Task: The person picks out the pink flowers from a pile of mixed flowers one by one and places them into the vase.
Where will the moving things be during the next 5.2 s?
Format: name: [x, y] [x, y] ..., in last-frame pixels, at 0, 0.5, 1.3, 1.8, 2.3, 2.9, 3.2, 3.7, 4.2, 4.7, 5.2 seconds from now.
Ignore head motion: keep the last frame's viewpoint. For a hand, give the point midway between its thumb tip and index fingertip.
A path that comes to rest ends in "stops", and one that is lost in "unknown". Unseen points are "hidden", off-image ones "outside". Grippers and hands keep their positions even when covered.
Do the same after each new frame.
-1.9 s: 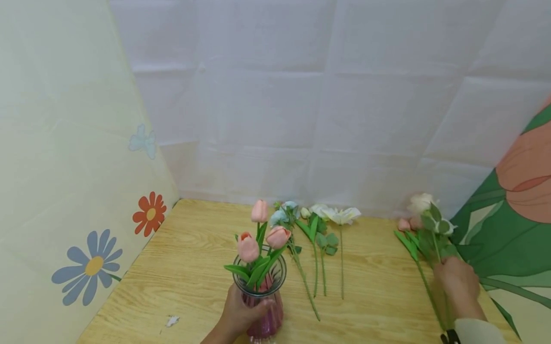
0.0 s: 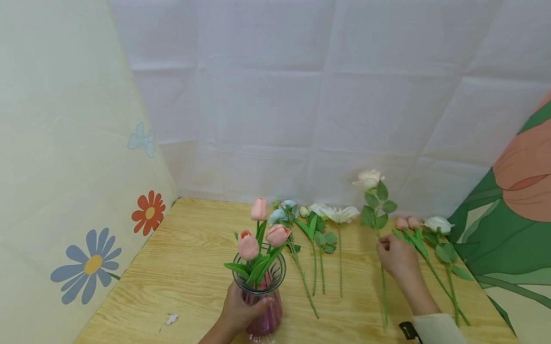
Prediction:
pale pink rose with leafy stem: [378, 233] [365, 237] [341, 244] [333, 246] [330, 249] [322, 254] stops
right hand: [392, 243] [380, 245] [357, 252] [349, 254] [344, 257] [341, 259] [345, 257] [354, 254] [371, 254] [390, 257] [407, 259]

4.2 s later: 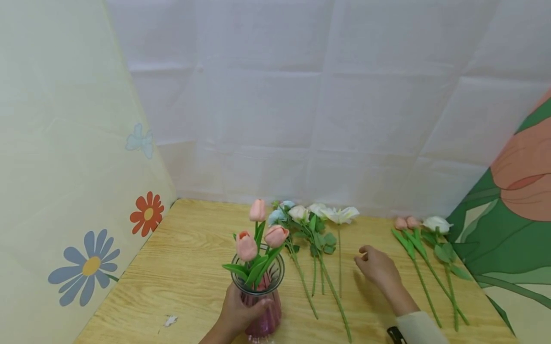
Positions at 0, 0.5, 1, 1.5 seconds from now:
right hand: [370, 254] [389, 257] [405, 259] [418, 264]

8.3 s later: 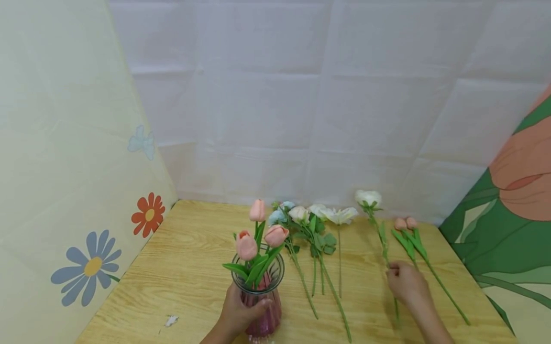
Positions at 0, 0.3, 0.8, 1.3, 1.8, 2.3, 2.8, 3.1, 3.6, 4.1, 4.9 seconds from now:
white peony with leafy stem: [383, 244] [376, 243] [361, 240] [354, 241] [349, 244] [345, 248] [341, 251] stops
right hand: [403, 267] [394, 267] [380, 265] [372, 265] [366, 267] [362, 269] [357, 272] [357, 271] [364, 266] [379, 265] [406, 266]

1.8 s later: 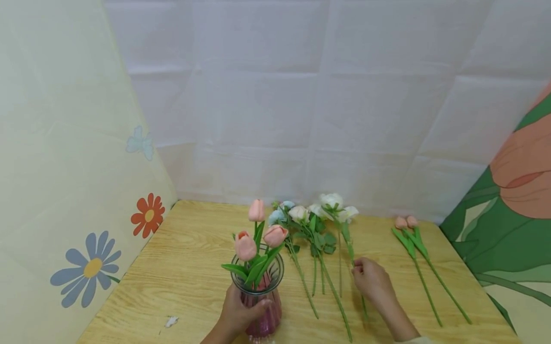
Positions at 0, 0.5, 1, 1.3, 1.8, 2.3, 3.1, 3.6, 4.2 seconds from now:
white peony with leafy stem: [349, 244] [345, 247] [341, 251] stops
right hand: [366, 266] [362, 268] [358, 271] [357, 271] [364, 265] [379, 264] [407, 265] [419, 265] [429, 269]

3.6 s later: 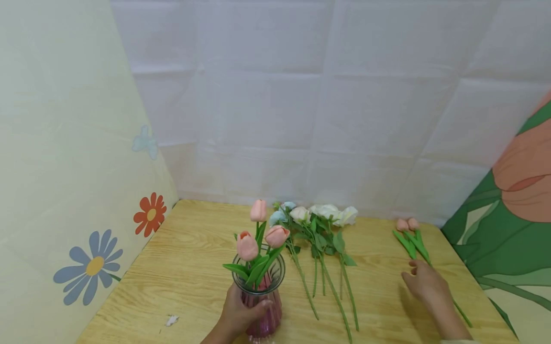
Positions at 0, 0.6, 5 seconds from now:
pink tulip: [415, 259] [415, 259] [413, 248]
right hand: [420, 267] [430, 272] [425, 260]

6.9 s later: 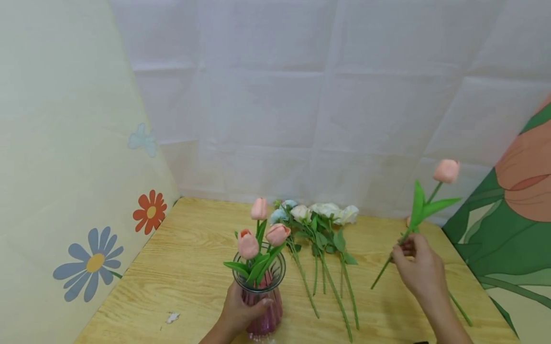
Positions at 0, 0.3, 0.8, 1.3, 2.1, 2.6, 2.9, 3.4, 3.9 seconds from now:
pink tulip: [410, 230] [406, 228] [400, 225] [391, 220] [369, 212] [354, 207] [346, 201] [335, 197] [320, 198]
right hand: [410, 244] [403, 244] [394, 242] [386, 239] [362, 235] [348, 231] [341, 226] [328, 223] [313, 227]

